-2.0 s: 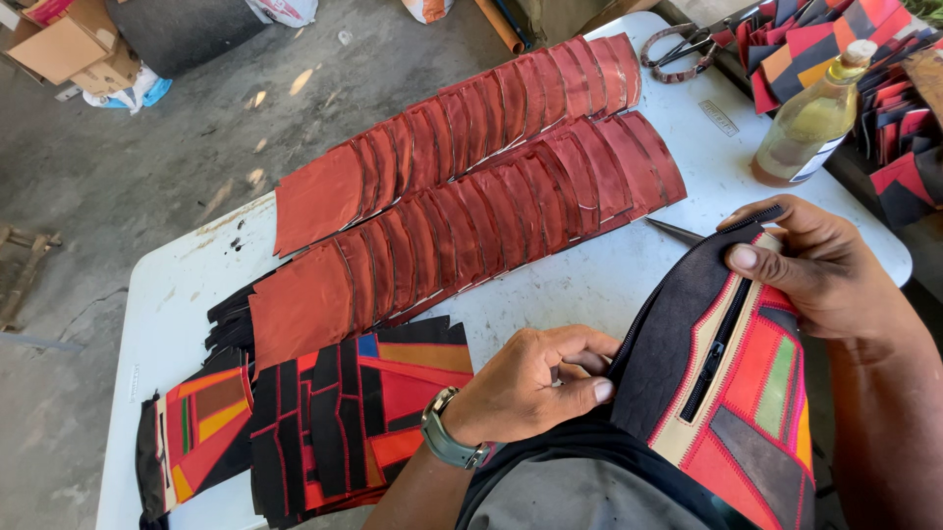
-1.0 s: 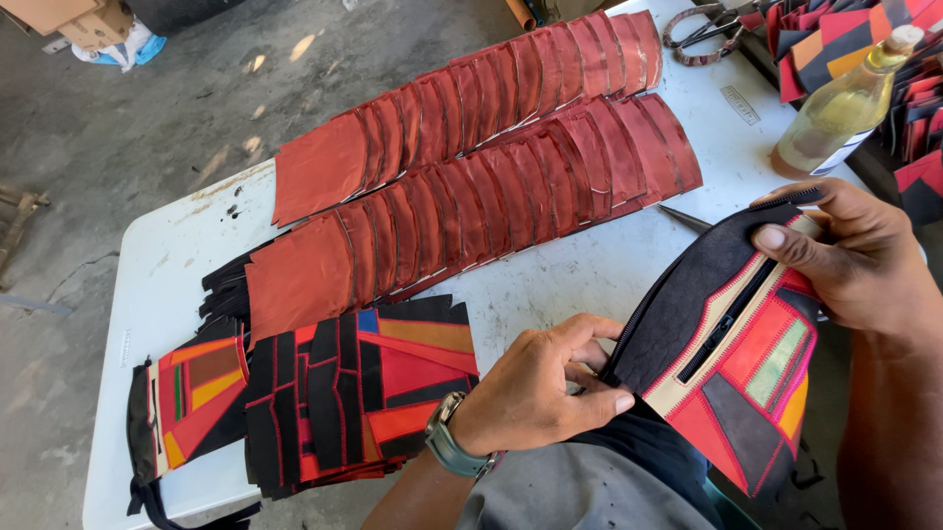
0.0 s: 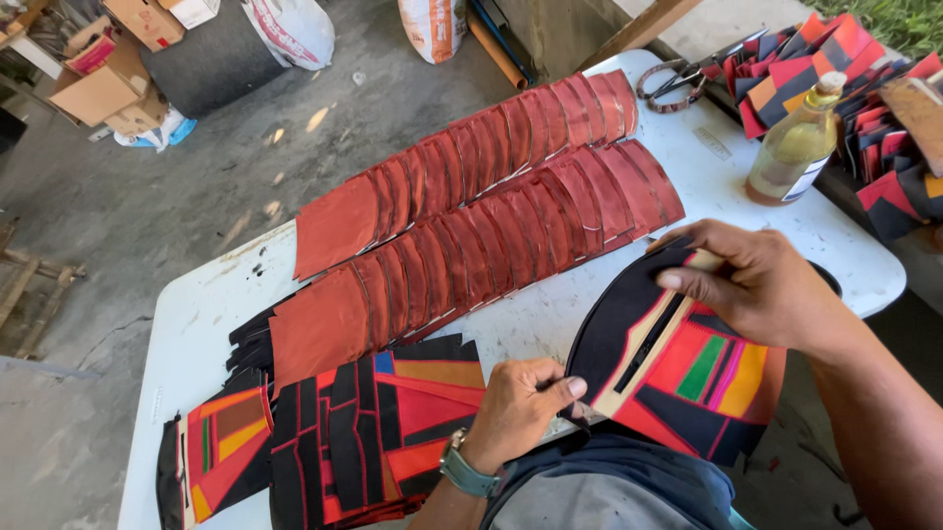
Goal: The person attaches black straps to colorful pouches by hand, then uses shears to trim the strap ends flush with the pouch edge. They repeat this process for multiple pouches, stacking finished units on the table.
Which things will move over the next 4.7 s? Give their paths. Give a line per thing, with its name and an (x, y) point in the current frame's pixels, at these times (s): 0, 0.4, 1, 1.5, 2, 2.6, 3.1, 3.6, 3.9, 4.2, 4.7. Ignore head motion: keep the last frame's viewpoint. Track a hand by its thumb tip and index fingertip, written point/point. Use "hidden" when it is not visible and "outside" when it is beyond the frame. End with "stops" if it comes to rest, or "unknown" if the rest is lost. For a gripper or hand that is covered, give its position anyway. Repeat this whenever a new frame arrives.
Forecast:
patchwork zip pouch with black strap: (681, 356) (664, 365) (663, 389) (633, 374) (648, 358) (641, 358) (630, 339) (614, 359) (617, 368) (614, 369) (601, 376)
large black-handled shears: (751, 275) (751, 275) (751, 275) (751, 275) (751, 275) (751, 275) (751, 275) (751, 275) (751, 275) (740, 279) (605, 357)
left hand: (582, 381)/(570, 397) (578, 363)/(563, 369) (595, 333)/(591, 325) (605, 325)/(599, 321) (621, 315)/(609, 315) (591, 327)/(580, 330) (539, 351)/(526, 354) (493, 334)/(488, 336) (520, 320)/(511, 309) (512, 321)/(508, 314) (510, 347)/(508, 334)
right hand: (669, 283)/(668, 258) (652, 293)/(657, 274) (653, 312)/(650, 294) (638, 312)/(628, 302) (639, 304)/(639, 303) (648, 282)/(648, 278) (655, 276)/(653, 260) (566, 472)/(552, 435) (709, 316)/(707, 283) (777, 319)/(763, 251) (659, 400)/(607, 341)

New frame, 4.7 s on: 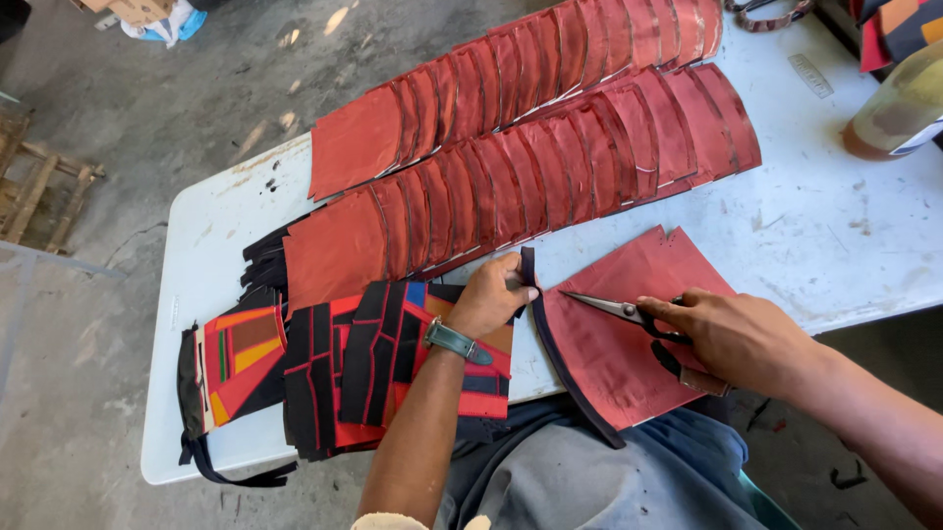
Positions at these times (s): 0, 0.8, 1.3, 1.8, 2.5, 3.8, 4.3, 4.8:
patchwork zip pouch with black strap: (631, 333) (628, 333) (630, 332) (632, 331) (636, 331) (651, 330) (638, 337) (655, 291)
large black-handled shears: (648, 319) (636, 320) (632, 315) (630, 315) (636, 313) (794, 242) (846, 258) (846, 258)
left hand: (535, 293)/(535, 279) (532, 285)/(536, 272) (531, 283)/(535, 274) (534, 284)/(538, 273) (535, 287)/(540, 275) (543, 288)/(543, 277) (531, 271)/(533, 260) (554, 237)/(548, 231)
right hand: (694, 366)/(645, 297) (661, 352)/(636, 314) (658, 347)/(626, 307) (662, 340)/(628, 308) (653, 336)/(627, 301) (819, 282)/(798, 209) (608, 315)/(581, 240) (654, 257)/(663, 222)

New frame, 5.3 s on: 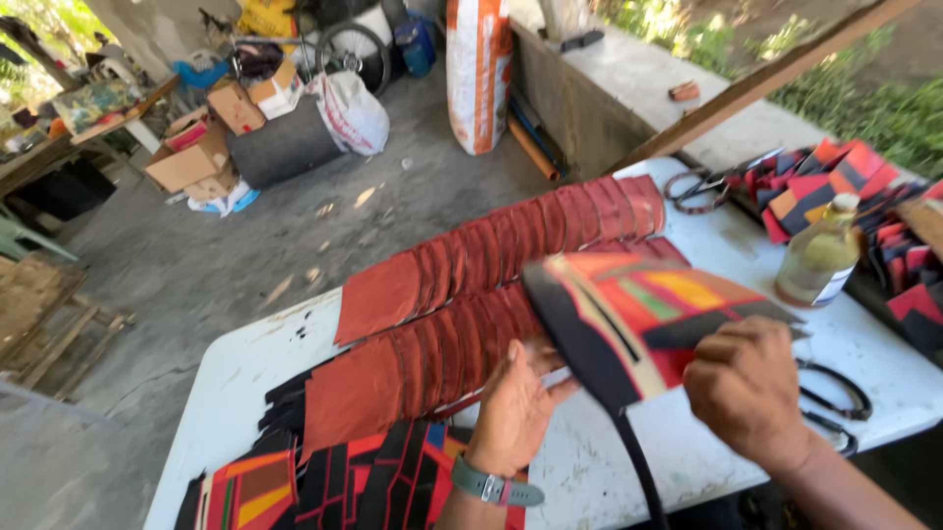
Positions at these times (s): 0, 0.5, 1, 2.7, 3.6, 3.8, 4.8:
patchwork zip pouch with black strap: (648, 317) (646, 393) (679, 355) (240, 513) stops
left hand: (527, 343)/(553, 333) (651, 330)/(641, 325) (610, 345)/(597, 334) outside (440, 426)/(420, 398) (390, 428)/(362, 409) outside/(492, 485)
right hand: (692, 362)/(691, 372) (690, 329)/(696, 305) (771, 308)/(797, 309) (610, 377)/(617, 393) (640, 419)/(638, 410) (648, 425)/(645, 416) (521, 396)/(505, 380)

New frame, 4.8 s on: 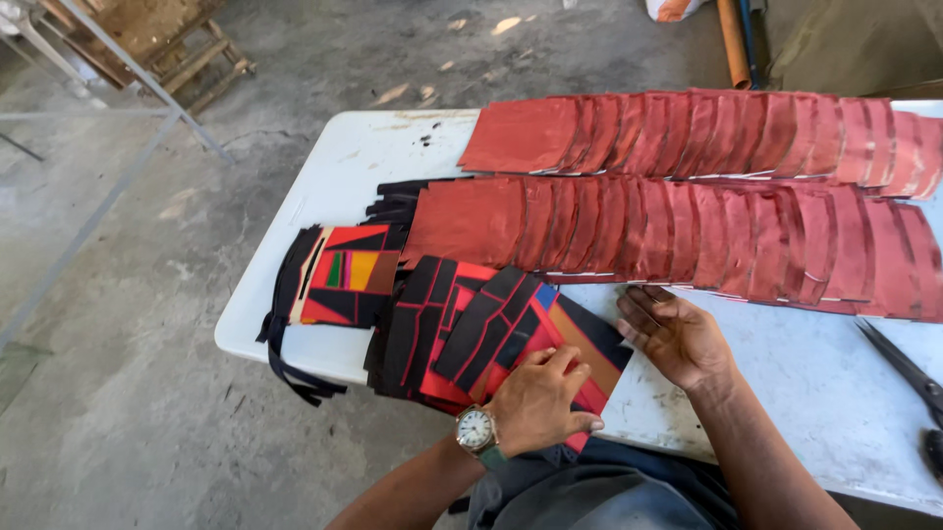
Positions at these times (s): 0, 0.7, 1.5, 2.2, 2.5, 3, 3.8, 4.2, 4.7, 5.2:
patchwork panel with blue and brown patches: (533, 353) (563, 349) (563, 349) (563, 349) (563, 349) (607, 376) (534, 350) (545, 332) stops
pair of long black straps: hidden hidden hidden (745, 325) (755, 346) (797, 351) (791, 356) stops
short fanned stack of red leather pieces: (548, 228) (562, 217) (585, 217) (549, 223) stops
left hand: (608, 425)/(593, 366) (609, 238)/(602, 218) (632, 235)/(620, 217) (633, 286)/(616, 234) (577, 294)/(568, 242) (594, 328)/(559, 290) (508, 281)/(479, 236) (705, 331)/(710, 283) (747, 351)/(738, 305) (740, 312)/(746, 239)
right hand: (656, 301)/(637, 278) (636, 288)/(630, 257) (597, 256)/(597, 236) (803, 355)/(802, 331) (846, 386)/(837, 355) outside/(940, 361) (936, 395)/outside (916, 345)/outside (925, 333)/outside (864, 246)/(907, 223)

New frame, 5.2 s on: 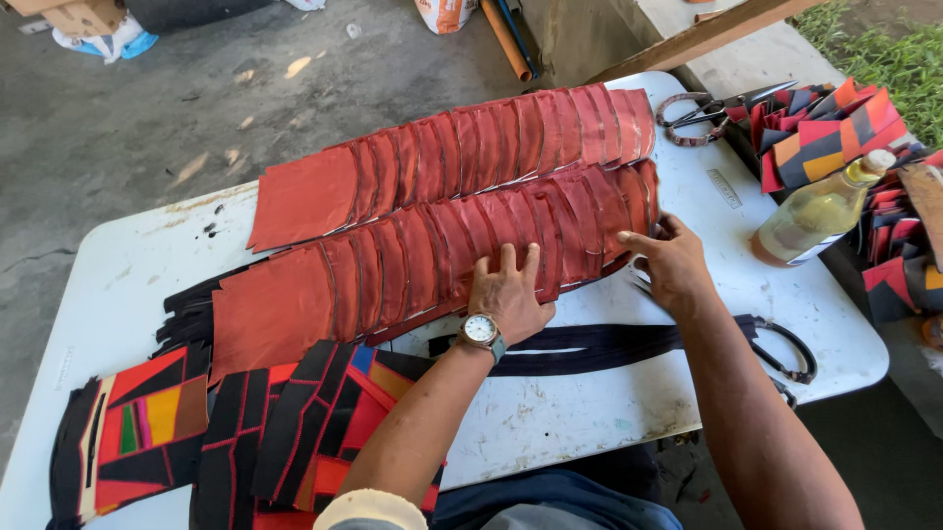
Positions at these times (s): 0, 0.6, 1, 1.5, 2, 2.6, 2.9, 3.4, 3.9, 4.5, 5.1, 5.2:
long fanned stack of red leather pieces: (548, 233) (573, 239) (652, 211) (737, 126) (668, 43) (572, 97) (559, 125) (567, 134) stops
short fanned stack of red leather pieces: (346, 290) (346, 290) (346, 290) (346, 290) (346, 290) (346, 290) (346, 290) (346, 290) (364, 281) (354, 287) (353, 275) (352, 274)
left hand: (551, 308)/(532, 242) (547, 280)/(548, 246) (601, 279)/(600, 234) (670, 207)/(670, 149) (602, 111)/(608, 61) (562, 121)/(563, 86) (592, 153)/(567, 73) (475, 54)/(466, 57) (357, 302)/(332, 261) (407, 342)/(382, 265) (356, 313)/(364, 269) (354, 304)/(365, 270)
right hand: (611, 224)/(636, 191) (608, 258)/(612, 238) (692, 248)/(706, 195) (823, 173)/(874, 77) (722, 86)/(749, 20) (621, 97)/(611, 96) (639, 98)/(618, 98) (607, 192)/(616, 181) (487, 273)/(508, 261) (439, 274)/(461, 257) (410, 251)/(417, 254) (407, 251)/(415, 252)

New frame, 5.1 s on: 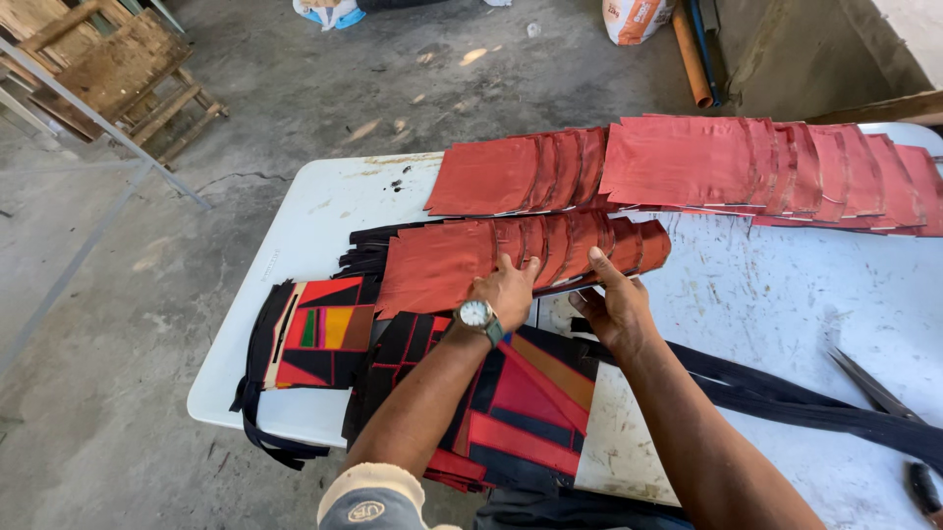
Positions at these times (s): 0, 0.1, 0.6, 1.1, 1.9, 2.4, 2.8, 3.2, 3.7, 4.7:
patchwork panel with blue and brown patches: (508, 405) (508, 405) (508, 405) (508, 405) (508, 405) (508, 405) (508, 405) (519, 409) (545, 410) (551, 413)
pair of long black straps: (759, 396) (759, 396) (759, 396) (759, 396) (759, 396) (759, 396) (759, 396) (736, 382) (761, 337) (694, 312)
short fanned stack of red leather pieces: (523, 258) (523, 256) (563, 247) (587, 173) (598, 159) stops
left hand: (519, 292)/(535, 255) (521, 284)/(536, 256) (532, 264)/(555, 248) (550, 205)/(571, 176) (578, 200)/(596, 136) (551, 74)/(529, 67) (678, 329)/(720, 301) (617, 519)/(605, 444) (641, 514)/(618, 429) (791, 344)/(787, 315)
right hand: (594, 250)/(597, 255) (592, 249)/(596, 252) (634, 255)/(627, 260) (665, 209)/(678, 183) (693, 166)/(697, 168) (754, 267)/(767, 240) (685, 367)/(692, 280) (876, 442)/(881, 399) (876, 345)/(902, 317) (800, 330)/(825, 295)

